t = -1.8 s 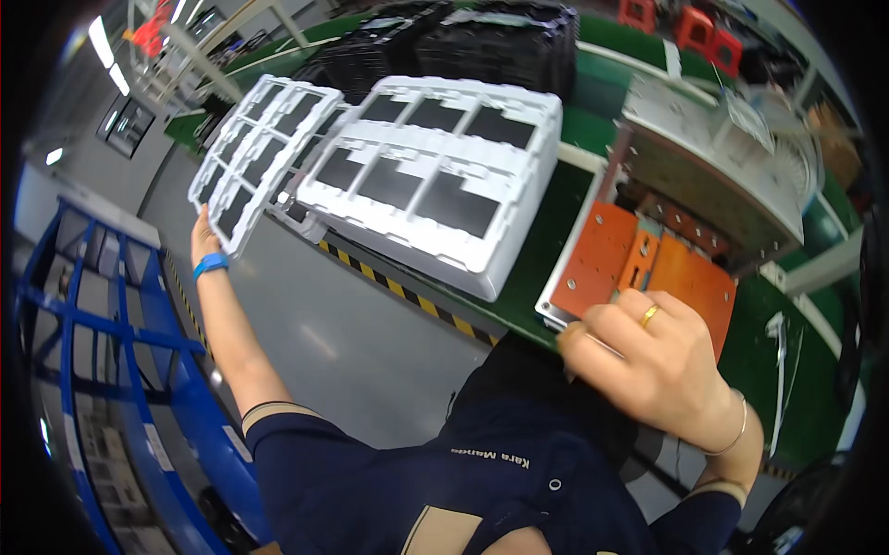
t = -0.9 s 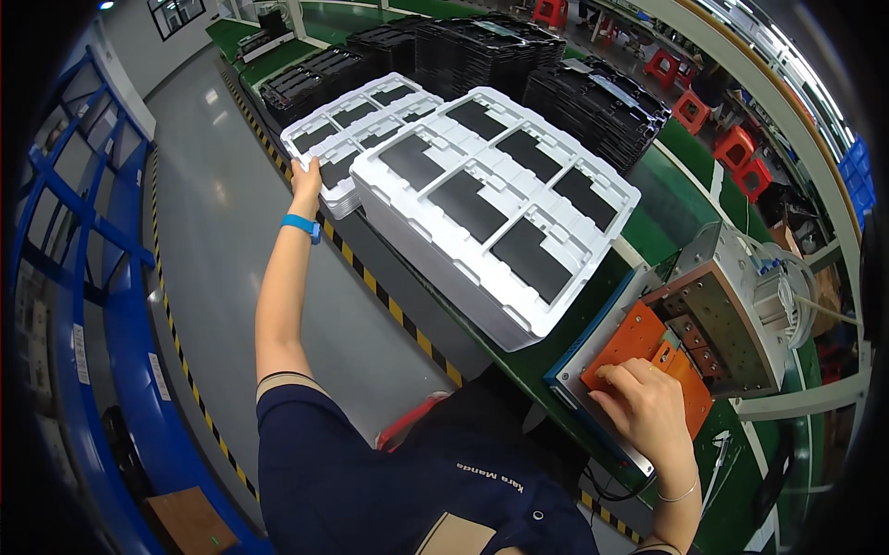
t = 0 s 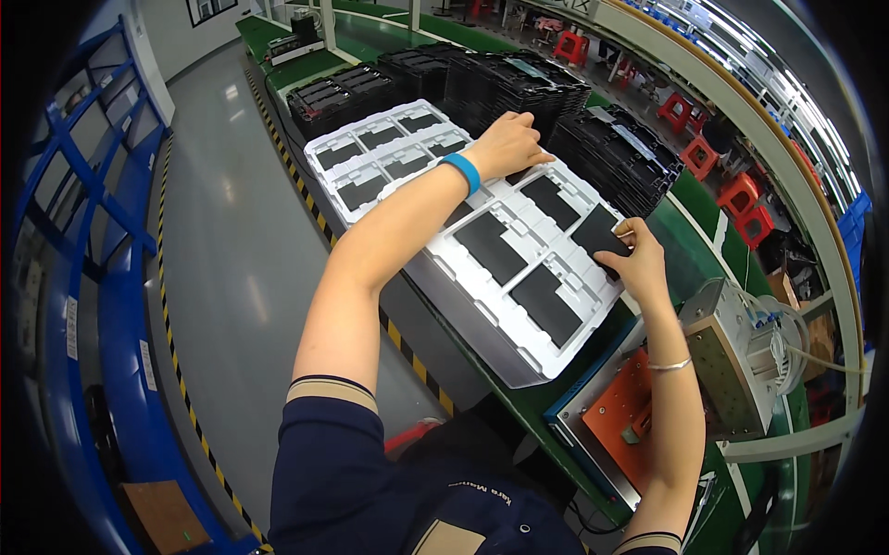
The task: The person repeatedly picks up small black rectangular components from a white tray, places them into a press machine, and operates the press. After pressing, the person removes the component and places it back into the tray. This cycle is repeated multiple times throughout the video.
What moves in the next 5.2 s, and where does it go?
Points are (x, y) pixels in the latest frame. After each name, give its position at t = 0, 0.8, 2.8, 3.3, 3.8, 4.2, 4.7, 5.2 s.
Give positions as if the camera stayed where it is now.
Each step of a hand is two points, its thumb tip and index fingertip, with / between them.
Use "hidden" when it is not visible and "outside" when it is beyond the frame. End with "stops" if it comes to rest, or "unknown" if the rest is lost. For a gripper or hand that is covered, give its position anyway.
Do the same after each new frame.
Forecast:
black L-shaped component: (601, 236) (651, 443) (636, 449) (648, 428) (643, 432) (647, 427) (659, 430) (660, 455)
black L-shaped component: (517, 172) hidden (571, 243) stops
left hand: (546, 162)/(529, 155) (637, 280)/(621, 267) (583, 477)/(627, 447) (601, 467)/(642, 429) (594, 467)/(638, 434) (599, 464)/(640, 433) (609, 459)/(648, 437) (622, 448)/(633, 434)
right hand: (598, 254)/(620, 235) (658, 444)/(667, 434) (633, 469)/(656, 445) (641, 450)/(660, 433) (642, 450)/(659, 438) (642, 449)/(660, 438) (649, 448)/(670, 429) (670, 461)/(685, 459)

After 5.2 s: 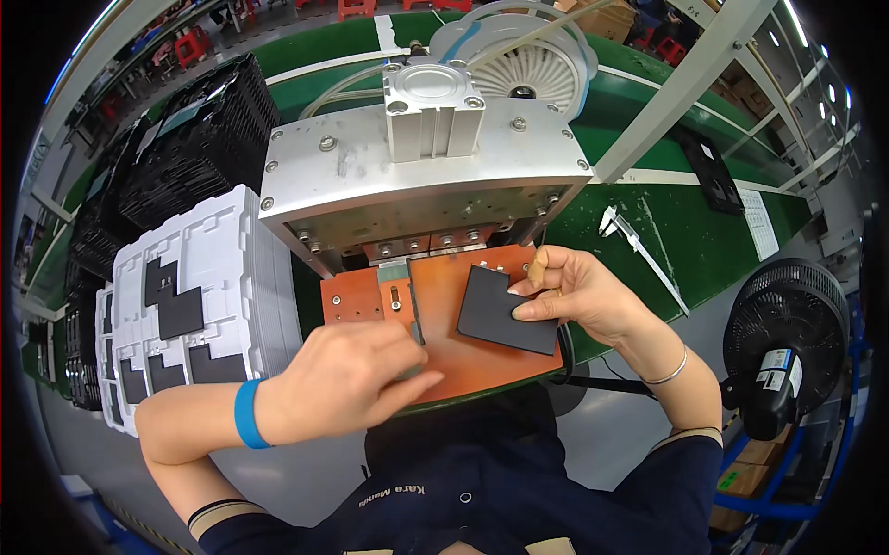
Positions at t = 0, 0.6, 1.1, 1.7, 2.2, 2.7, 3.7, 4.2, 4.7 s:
black L-shaped component: (503, 315) (456, 423) (277, 360) (137, 284) (146, 281) (128, 295) stops
black L-shaped component: (179, 312) (179, 312) (179, 312) (174, 315) (176, 303) (467, 326) (452, 328) (451, 323) (450, 301)
left hand: (427, 386)/(422, 359) (439, 421)/(447, 413) (232, 359)/(235, 341) (122, 278)/(113, 276) (151, 290)/(144, 266) (232, 339)/(215, 271) unknown
right hand: (517, 314)/(538, 288) (471, 289)/(463, 261) (513, 269)/(515, 250) (219, 320)/(199, 288) (216, 313)/(195, 280) (493, 354)/(481, 312) (469, 309)/(459, 292) (465, 312)/(439, 287) (475, 337)/(471, 301)

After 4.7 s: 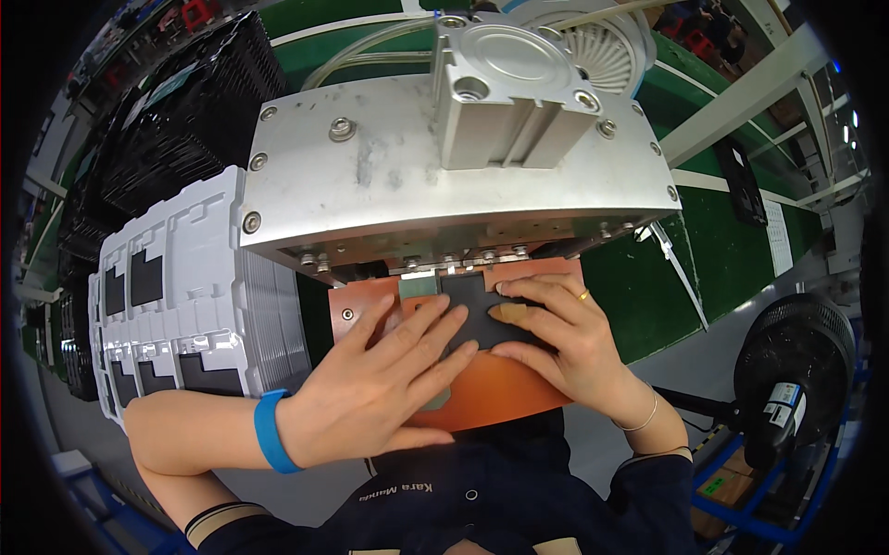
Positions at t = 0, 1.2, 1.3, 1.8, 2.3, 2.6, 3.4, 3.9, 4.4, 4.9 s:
black L-shaped component: (479, 316) (484, 322) (485, 316) (503, 318) (538, 341) (475, 417) (159, 260) (195, 254) stops
black L-shaped component: (146, 279) (146, 279) (146, 279) (146, 279) (146, 279) (146, 279) (146, 279) (146, 279) (156, 262) (177, 325)
black L-shaped component: (156, 377) (156, 377) (156, 377) (156, 377) (156, 377) (156, 377) (156, 377) (156, 377) (189, 377) (206, 321)
left hand: (449, 441)/(467, 352) (451, 436)/(467, 354) (451, 431)/(468, 351) (448, 405)/(459, 361) (456, 390)/(454, 370) (463, 421)/(459, 414) (148, 238)/(157, 250) (164, 357)/(148, 358) (175, 351)/(168, 360) (201, 298)/(175, 306)
right hand: (502, 354)/(502, 317) (501, 358)/(505, 321) (499, 356)/(504, 319) (520, 338)/(522, 303) (551, 348)/(570, 321) (523, 305)/(519, 280) (543, 296)/(547, 292) (245, 339)/(226, 326) (169, 278)/(176, 232) (231, 316)/(200, 279)

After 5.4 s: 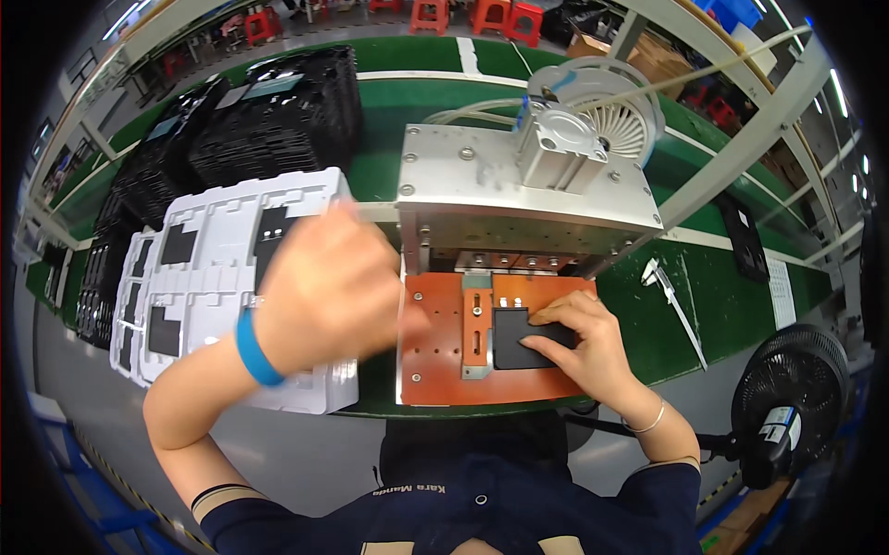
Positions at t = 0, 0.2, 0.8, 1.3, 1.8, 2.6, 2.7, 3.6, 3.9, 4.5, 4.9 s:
black L-shaped component: (528, 343) (521, 340) (516, 344) (519, 341) (519, 316) (517, 323) (516, 323) (537, 332) (471, 341) (238, 232) (229, 243)
black L-shaped component: (268, 264) (291, 267) (291, 267) (291, 267) (291, 267) (291, 267) (291, 267) (291, 267) (291, 267) (290, 265) (471, 318)
left hand: (402, 324)/(378, 301) (468, 429)/(502, 370) unknown
right hand: (532, 344)/(539, 321) (523, 332)/(522, 311) (522, 337)/(507, 310) (531, 374)/(535, 340) (528, 350)/(535, 319) (528, 354)/(540, 329) (529, 354)/(541, 330) (545, 345)/(554, 319) (492, 349)/(498, 310) (310, 292)/(300, 258) (493, 351)/(486, 302)

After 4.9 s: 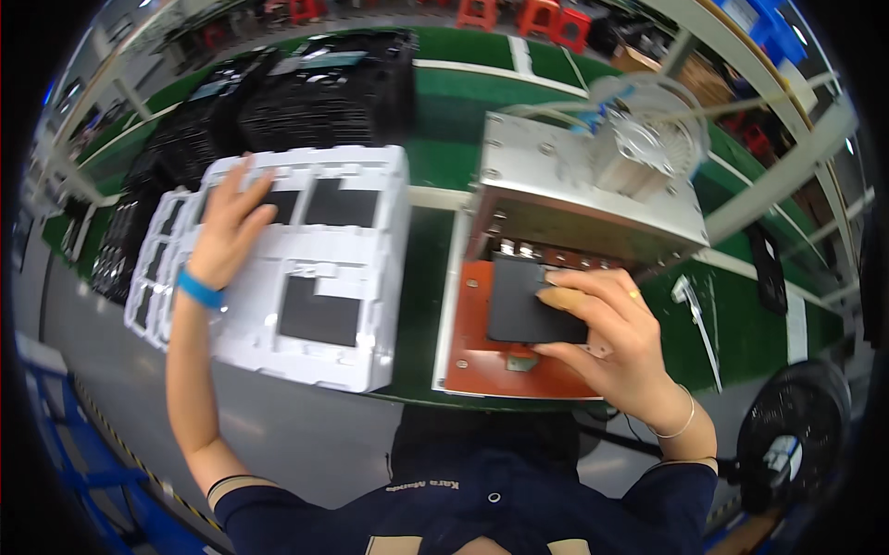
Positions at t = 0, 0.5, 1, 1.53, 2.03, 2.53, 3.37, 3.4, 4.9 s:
black L-shaped component: (531, 308) (564, 332) (559, 338) (563, 326) (565, 312) (563, 321) (590, 329) (582, 335) (245, 296)
black L-shaped component: (318, 312) (318, 312) (318, 312) (318, 312) (318, 312) (318, 312) (318, 312) (318, 312) (558, 330)
left hand: (272, 214)/(274, 175) (503, 413)/(553, 352) (505, 425)/(547, 360) (511, 424)/(550, 354) (518, 409)/(548, 346) (516, 408)/(546, 350) (547, 348)/(543, 326) (543, 343)/(537, 323) (204, 235)/(189, 253)
right hand: (542, 345)/(546, 295) (565, 327)/(566, 303) (565, 332)/(554, 305) (571, 364)/(577, 329) (570, 351)/(579, 320) (570, 353)/(579, 325) (588, 354)/(604, 330) (581, 356)/(598, 334) (565, 352)/(571, 311)

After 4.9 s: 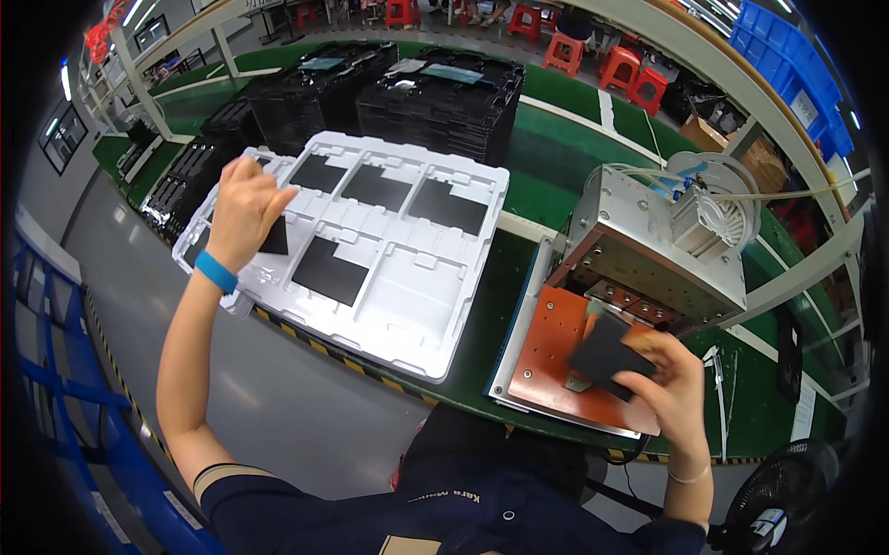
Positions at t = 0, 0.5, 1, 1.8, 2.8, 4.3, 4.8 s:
black L-shaped component: (611, 358) (609, 377) (601, 378) (609, 356) (605, 358) (648, 366) (611, 390)
black L-shaped component: (271, 236) (395, 224) (374, 220) stops
left hand: (298, 195)/(275, 208) (445, 206)/(421, 200) (544, 434)/(592, 385) (550, 435)/(591, 374) (563, 426)/(590, 372) (586, 374)/(587, 367) (598, 384)/(588, 391)
right hand: (613, 379)/(624, 344) (609, 373)/(619, 355) (608, 367)/(609, 339) (607, 389)/(620, 361) (609, 384)/(621, 362) (655, 367)/(673, 358) (640, 368)/(647, 356)

